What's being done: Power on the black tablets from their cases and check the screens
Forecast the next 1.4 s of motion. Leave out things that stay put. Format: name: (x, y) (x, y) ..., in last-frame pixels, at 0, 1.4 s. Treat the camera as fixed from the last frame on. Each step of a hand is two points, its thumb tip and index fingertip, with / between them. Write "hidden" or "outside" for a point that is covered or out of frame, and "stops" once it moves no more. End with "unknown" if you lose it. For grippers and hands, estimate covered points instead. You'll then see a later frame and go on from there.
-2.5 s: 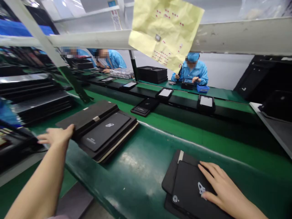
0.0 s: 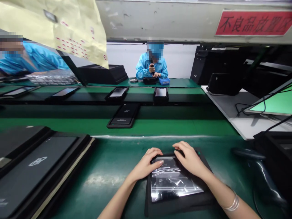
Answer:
black tablet: (176, 178) (187, 175)
left hand: (162, 162)/(164, 157) (147, 160)/(149, 150)
right hand: (177, 152)/(173, 150) (214, 171)/(211, 161)

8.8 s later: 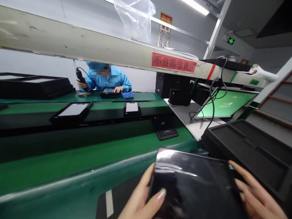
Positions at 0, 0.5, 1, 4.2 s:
black tablet: (194, 186) (253, 149) (243, 146) hidden
black tablet: (165, 127) (167, 125) (171, 126) hidden
left hand: (170, 183)/(164, 160) (173, 140)/(172, 135) (174, 139)/(173, 135) unknown
right hand: (250, 186)/(233, 165) (282, 161)/(288, 162) (249, 165)/(248, 160) outside/(77, 215)

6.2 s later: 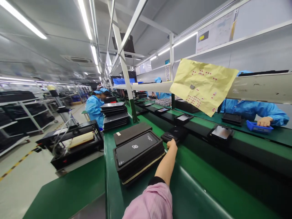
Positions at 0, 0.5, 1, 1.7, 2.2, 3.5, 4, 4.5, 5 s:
black tablet: (174, 134) (204, 189) outside outside outside outside outside outside outside
left hand: (176, 138)/(174, 140) (217, 217)/(218, 218) unknown

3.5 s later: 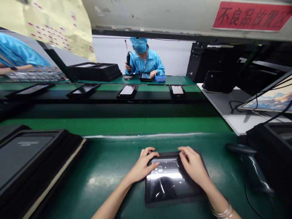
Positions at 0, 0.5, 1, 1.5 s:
left hand: (157, 163)/(159, 158) (156, 161)/(155, 157) (150, 169)/(150, 159) (160, 164)/(161, 159)
right hand: (182, 154)/(177, 152) (203, 178)/(198, 173) (200, 175)/(198, 173) (198, 174)/(198, 173)

